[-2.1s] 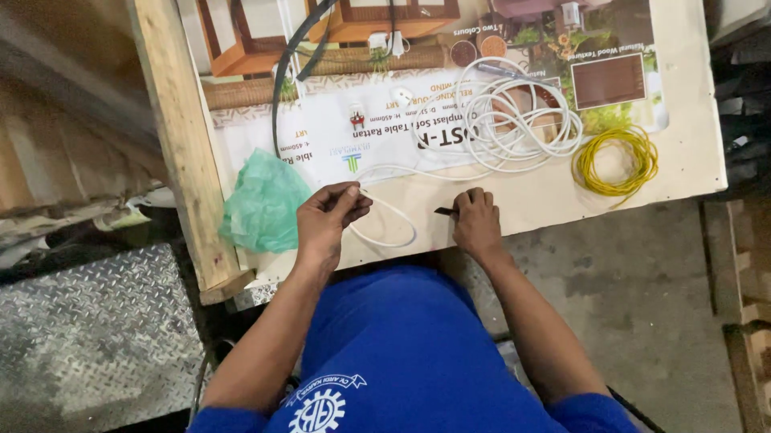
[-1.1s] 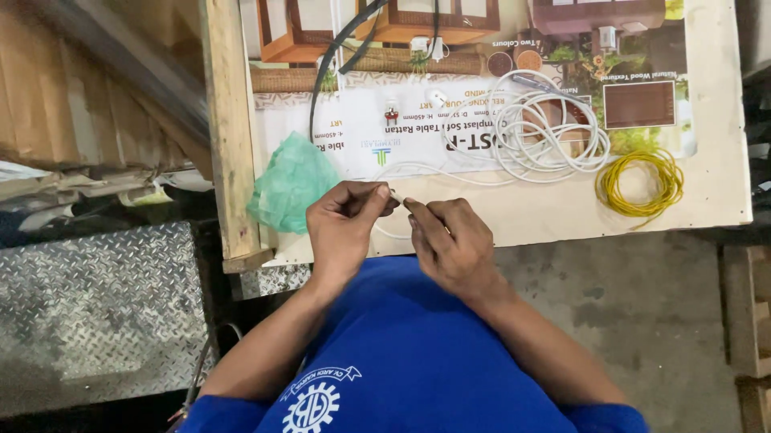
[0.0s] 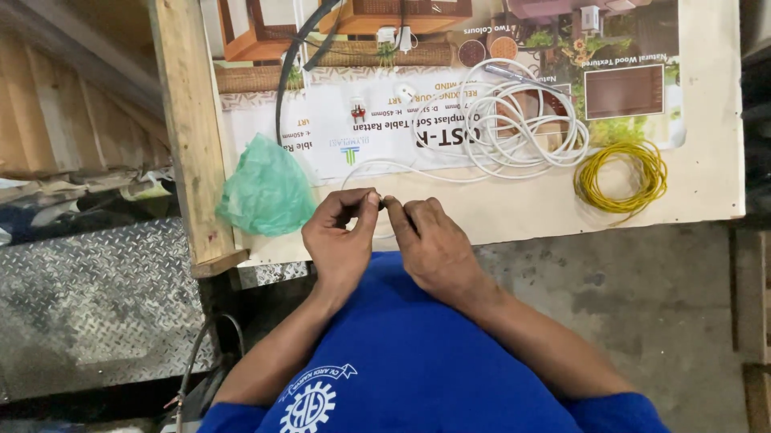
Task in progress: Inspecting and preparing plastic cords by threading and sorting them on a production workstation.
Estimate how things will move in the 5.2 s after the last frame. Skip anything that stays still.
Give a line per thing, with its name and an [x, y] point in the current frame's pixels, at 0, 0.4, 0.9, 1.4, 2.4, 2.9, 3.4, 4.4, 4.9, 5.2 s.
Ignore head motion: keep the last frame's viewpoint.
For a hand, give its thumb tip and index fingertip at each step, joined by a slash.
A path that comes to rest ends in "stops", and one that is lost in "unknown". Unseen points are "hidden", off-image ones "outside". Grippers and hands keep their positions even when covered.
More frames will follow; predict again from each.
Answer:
left hand: [375, 196]/[372, 194] [374, 194]/[373, 193] [373, 192]/[371, 190] [371, 193]/[370, 193] [369, 197]/[367, 195] [371, 184]/[363, 178] [376, 185]/[368, 175] [389, 200]/[385, 199] [383, 203]/[382, 201] [385, 209]/[388, 212]
right hand: [399, 222]/[386, 197] [400, 223]/[388, 198] [398, 218]/[388, 197] [401, 219]/[387, 198] [402, 221]/[385, 203] [428, 198]/[426, 187] [390, 211]/[390, 201] [399, 200]/[390, 200] [392, 202]/[393, 192] [399, 208]/[389, 203]

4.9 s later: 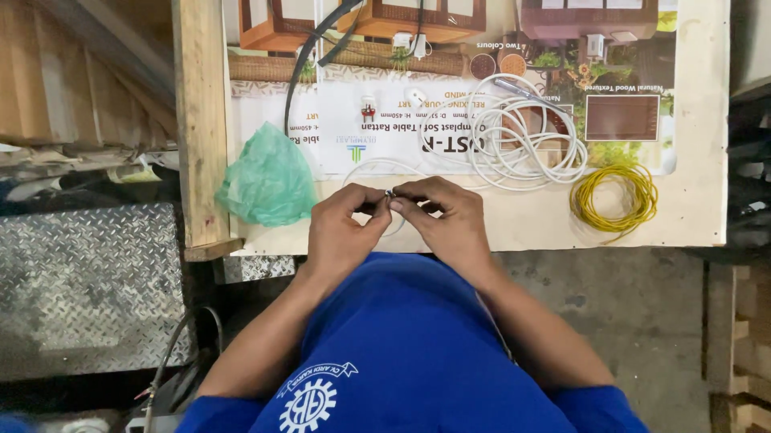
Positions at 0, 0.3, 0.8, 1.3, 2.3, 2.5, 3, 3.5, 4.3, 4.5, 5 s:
white cable: [518, 142] [517, 150] [517, 148] [511, 144] [508, 143] [507, 145] [511, 146] [514, 144] [502, 143] stops
small black cutter blade: hidden hidden hidden hidden [430, 189] [428, 190] [433, 191] [438, 192] [443, 201] stops
left hand: [386, 201]/[385, 199] [388, 206]/[391, 209] [391, 206]/[393, 204] [409, 216]/[394, 199] [397, 221]/[397, 218] [397, 221]/[396, 220] [400, 217]/[400, 217] [400, 218]/[403, 222] [387, 193]/[394, 205] [388, 193]/[395, 203] [382, 191]/[386, 202]
right hand: [395, 200]/[397, 190] [402, 205]/[393, 200] [404, 200]/[400, 193] [413, 195]/[411, 198] [412, 213]/[406, 214] [412, 213]/[408, 210] [412, 213]/[411, 213] [417, 218]/[417, 218] [453, 215]/[462, 199] [446, 214]/[455, 202] [449, 212]/[447, 196]

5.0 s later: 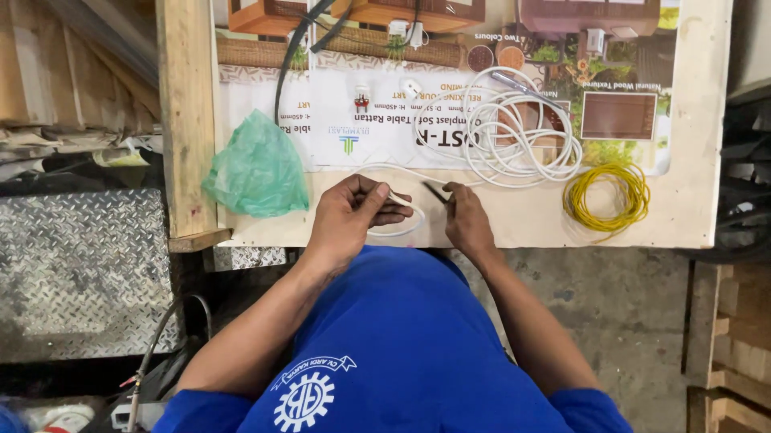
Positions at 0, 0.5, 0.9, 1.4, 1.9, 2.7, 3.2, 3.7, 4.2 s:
small black cutter blade: [436, 192] [422, 202] [424, 202] [414, 201] [405, 202] hidden hidden hidden hidden
right hand: [448, 205]/[447, 189] [441, 209]/[433, 201] [432, 210]/[432, 202] [416, 202]/[414, 193] [413, 205]/[407, 196] [418, 218]/[404, 202] [419, 223]/[406, 209] stops

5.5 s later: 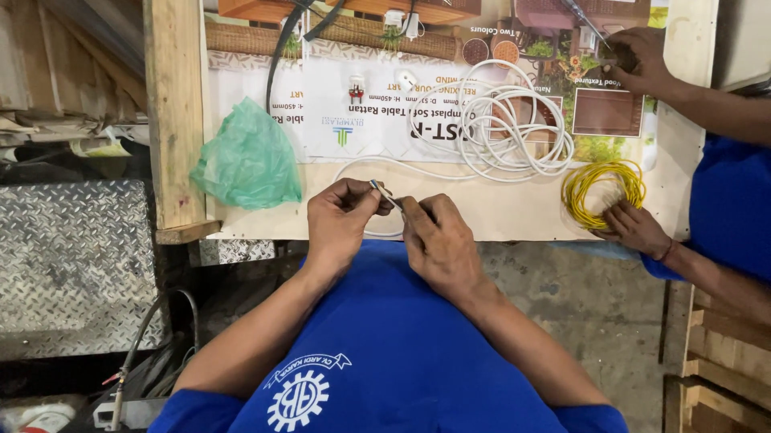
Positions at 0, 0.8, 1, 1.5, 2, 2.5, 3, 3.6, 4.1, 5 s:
white cable: [506, 130] [504, 129] [512, 128] [524, 133] [529, 136] [527, 137] [531, 137] [531, 139] [526, 139] [535, 144]
small black cutter blade: [399, 203] hidden hidden hidden hidden hidden hidden hidden [416, 194] hidden
left hand: [378, 194]/[378, 196] [377, 199]/[374, 202] [379, 201]/[376, 202] [380, 205]/[381, 204] [379, 206]/[378, 208] [378, 206]/[378, 207] [380, 207]/[378, 207] [381, 199]/[378, 198] [378, 189]/[375, 186] [399, 200]/[400, 196]
right hand: [406, 214]/[400, 201] [406, 211]/[393, 204] [406, 214]/[393, 202] [406, 224]/[392, 204] [410, 226]/[394, 208] [411, 227]/[394, 209] [411, 228]/[397, 210] [408, 221]/[399, 202] [425, 199]/[419, 191] [415, 193]/[410, 189]

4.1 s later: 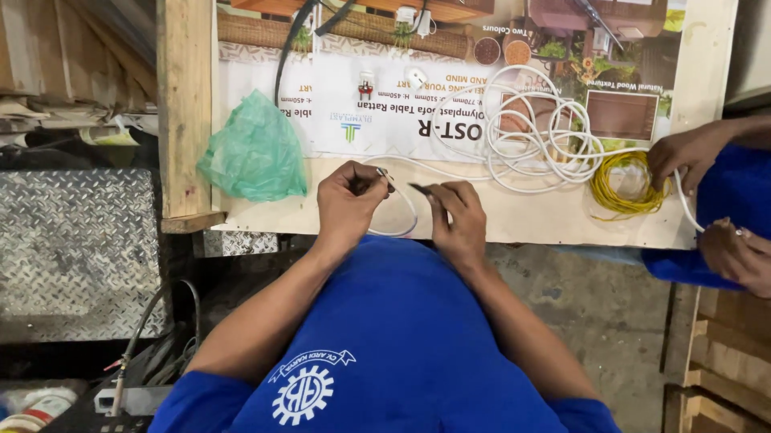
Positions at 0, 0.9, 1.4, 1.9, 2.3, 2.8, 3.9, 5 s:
white cable: [536, 137] [546, 142] [545, 141] [545, 141] [546, 138] [546, 138] [539, 145] [558, 139]
small black cutter blade: [423, 190] hidden hidden hidden [435, 180] [434, 181] [439, 185] [465, 181]
left hand: [385, 183]/[382, 180] [406, 195]/[407, 191] [417, 200]/[408, 186] [416, 190]/[417, 191] [418, 195]/[416, 196] [405, 201]/[412, 206] [410, 200]/[411, 205] [403, 192]/[410, 186]
right hand: [431, 195]/[426, 188] [422, 188]/[418, 184] [434, 189]/[430, 190] [435, 189]/[429, 193] [427, 197]/[423, 193] [420, 210]/[419, 203] [426, 210]/[427, 206] [431, 203]/[426, 185]

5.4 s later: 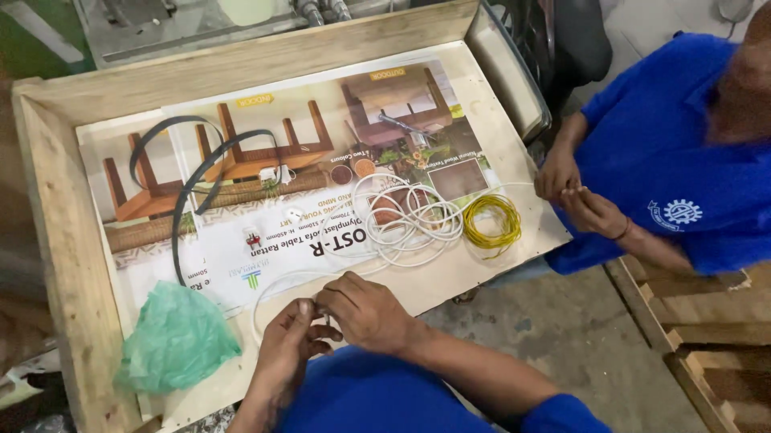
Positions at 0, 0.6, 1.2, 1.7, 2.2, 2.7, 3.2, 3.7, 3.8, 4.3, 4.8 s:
white cable: [405, 224] [385, 229] [389, 224] [404, 219] [394, 223] [385, 226] stops
small black cutter blade: hidden hidden [352, 288] [356, 295] [352, 297] [335, 303] [333, 304] hidden hidden hidden hidden
left hand: [306, 300]/[329, 310] [314, 295]/[326, 305] [274, 290]/[283, 292] [288, 299]/[300, 297] [307, 292]/[313, 292] [311, 293]/[317, 294] [309, 293]/[316, 297] [302, 295]/[310, 298] [303, 295]/[311, 299] [299, 296]/[305, 301] [296, 297]/[304, 302]
right hand: [325, 307]/[318, 298] [321, 289]/[319, 296] [356, 297]/[358, 285] [365, 304]/[359, 292] [351, 297]/[348, 293] [340, 301]/[335, 298] [338, 301]/[332, 299] [329, 305]/[314, 296] [330, 308]/[313, 297] [330, 313]/[314, 299] [331, 315]/[313, 300]

